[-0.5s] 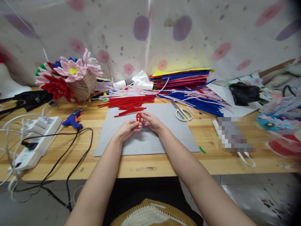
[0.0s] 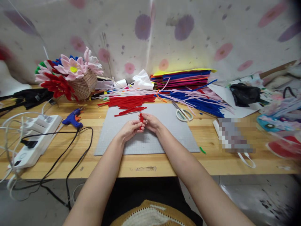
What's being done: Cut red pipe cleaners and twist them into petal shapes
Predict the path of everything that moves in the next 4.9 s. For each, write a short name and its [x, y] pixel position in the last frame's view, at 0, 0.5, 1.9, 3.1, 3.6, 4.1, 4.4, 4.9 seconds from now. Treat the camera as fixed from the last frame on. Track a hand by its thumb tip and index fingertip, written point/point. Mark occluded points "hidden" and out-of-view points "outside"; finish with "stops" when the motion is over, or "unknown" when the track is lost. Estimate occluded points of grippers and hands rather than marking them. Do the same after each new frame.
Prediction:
red pipe cleaner: hidden [125, 114] [130, 112] [141, 119] [141, 120] [142, 119] [143, 120] [144, 121]
left hand: [143, 124]/[144, 124] [144, 123]/[146, 123] [129, 108]/[129, 107] [143, 124]/[145, 125] [144, 125]/[145, 126] [144, 127]/[145, 127] [144, 127]/[146, 127] [143, 124]/[145, 125]
right hand: [141, 114]/[139, 116] [140, 113]/[141, 115] [147, 111]/[146, 106] [140, 115]/[143, 117] [139, 117]/[142, 118] [142, 115]/[138, 118] [142, 114]/[142, 119] [143, 112]/[146, 115]

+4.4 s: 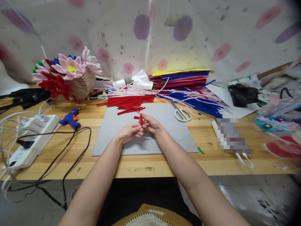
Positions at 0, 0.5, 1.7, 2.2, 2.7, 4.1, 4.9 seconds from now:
red pipe cleaner: [142, 120] [142, 121] [132, 120] stops
red pipe cleaner: hidden [129, 111] [132, 111] [135, 111] [140, 118] [140, 117] [144, 119]
left hand: [143, 127]/[145, 127] [142, 124]/[143, 125] [125, 110]/[126, 110] [135, 114]/[135, 113] [138, 120]/[135, 122] [139, 121]/[140, 122] [146, 125]/[146, 122]
right hand: [140, 114]/[141, 119] [141, 112]/[145, 115] [146, 113]/[144, 107] [145, 112]/[145, 113] [141, 113]/[142, 116] [142, 112]/[136, 113] [143, 111]/[143, 112]

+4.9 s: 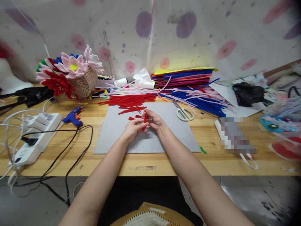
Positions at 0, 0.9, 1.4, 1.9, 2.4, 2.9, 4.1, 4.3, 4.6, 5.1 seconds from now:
red pipe cleaner: [132, 119] [132, 119] [132, 119] [132, 119] [142, 113] [142, 114] [137, 114] [140, 112] [142, 110] [144, 111]
red pipe cleaner: [145, 118] [143, 118] [143, 119] [128, 116] [129, 119] [132, 120] [132, 115] [135, 116] [139, 117] [137, 119]
left hand: [148, 124]/[147, 121] [146, 121]/[147, 121] [146, 117]/[146, 119] [129, 111]/[129, 112] [130, 116]/[127, 114] [134, 118]/[132, 117] [137, 114]/[135, 115] [138, 116]/[137, 118] [139, 117]/[138, 117] [134, 116]/[133, 115]
right hand: [144, 110]/[145, 111] [142, 109]/[142, 110] [141, 109]/[140, 109] [141, 118]/[140, 118] [144, 115]/[144, 114] [147, 108]/[148, 110] [139, 117]/[141, 114] [137, 120]/[138, 118] [141, 115]/[143, 115] [141, 118]/[141, 116]

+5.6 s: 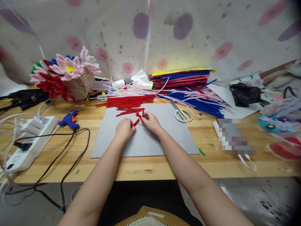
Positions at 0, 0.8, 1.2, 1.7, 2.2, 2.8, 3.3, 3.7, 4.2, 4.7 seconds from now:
red pipe cleaner: [136, 123] [139, 120] [140, 118] [141, 121] [140, 121] [145, 120] [145, 120] [139, 133] [138, 129] [137, 130]
left hand: [133, 126]/[132, 126] [138, 124]/[137, 123] [139, 122]/[140, 117] [140, 121]/[143, 124] [142, 120]/[145, 123] [143, 122]/[145, 123] [144, 122]/[146, 123] [143, 121]/[148, 123] [141, 120]/[145, 122] [142, 121]/[144, 123]
right hand: [141, 117]/[143, 118] [141, 117]/[143, 117] [139, 118]/[139, 115] [142, 113]/[141, 112] [141, 114]/[141, 116] [147, 111]/[147, 112] [149, 110]/[149, 110] [140, 114]/[142, 117] [140, 113]/[139, 115] [141, 110]/[141, 113]

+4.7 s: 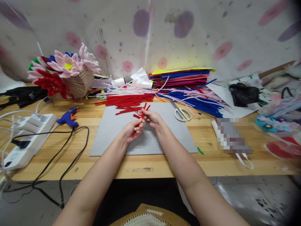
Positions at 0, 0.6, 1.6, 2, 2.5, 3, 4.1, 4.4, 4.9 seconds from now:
red pipe cleaner: [136, 116] [139, 117] [138, 117] [140, 115] [143, 114] [143, 114] [143, 116] [142, 114] [142, 119]
red pipe cleaner: [144, 113] [129, 115] [129, 115] [140, 126] [139, 125] [140, 121] [139, 117] [139, 117] [136, 112]
red pipe cleaner: [136, 128] [131, 124] [131, 124] [139, 132] [133, 130] [133, 128] [136, 124] [123, 118] [120, 115]
left hand: [142, 120]/[144, 121] [131, 113]/[132, 113] [131, 113]/[131, 111] [142, 122]/[138, 115] [140, 123]/[136, 117] [140, 123]/[137, 119] [135, 119]/[131, 117] [123, 116]/[119, 113] [138, 117]/[134, 119]
right hand: [141, 109]/[140, 112] [141, 118]/[142, 117] [143, 116]/[142, 113] [138, 114]/[138, 114] [140, 114]/[141, 114] [136, 117]/[139, 115] [136, 121]/[135, 123] [139, 119]/[140, 122] [144, 111]/[145, 115]

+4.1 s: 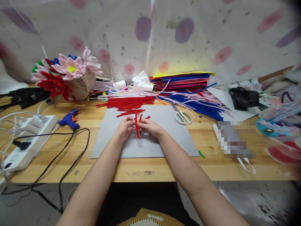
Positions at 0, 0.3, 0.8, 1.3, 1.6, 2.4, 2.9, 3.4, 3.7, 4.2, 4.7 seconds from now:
red pipe cleaner: [145, 119] [144, 117] [143, 121] [139, 121] [139, 122] [143, 117] [142, 118] [142, 120] [139, 120] [144, 119] [146, 120]
red pipe cleaner: [140, 119] [140, 120] [137, 115] [133, 114] [136, 116] [141, 118] [140, 116] [143, 116] [139, 118] [143, 117] [147, 116]
red pipe cleaner: [137, 126] [124, 120] [122, 118] stops
left hand: [136, 122]/[132, 119] [124, 118]/[120, 115] [139, 119]/[135, 121] [135, 120]/[132, 120] [137, 120]/[134, 122] [137, 124]/[137, 125] [136, 123]/[136, 122] unknown
right hand: [137, 123]/[136, 125] [140, 121]/[141, 124] [145, 114]/[145, 117] [141, 122]/[142, 122] [140, 119]/[142, 116] [149, 113]/[153, 112] [143, 117]/[142, 115] [143, 113]/[141, 117] [140, 116]/[138, 118] [155, 107]/[153, 110] [146, 110]/[143, 111]

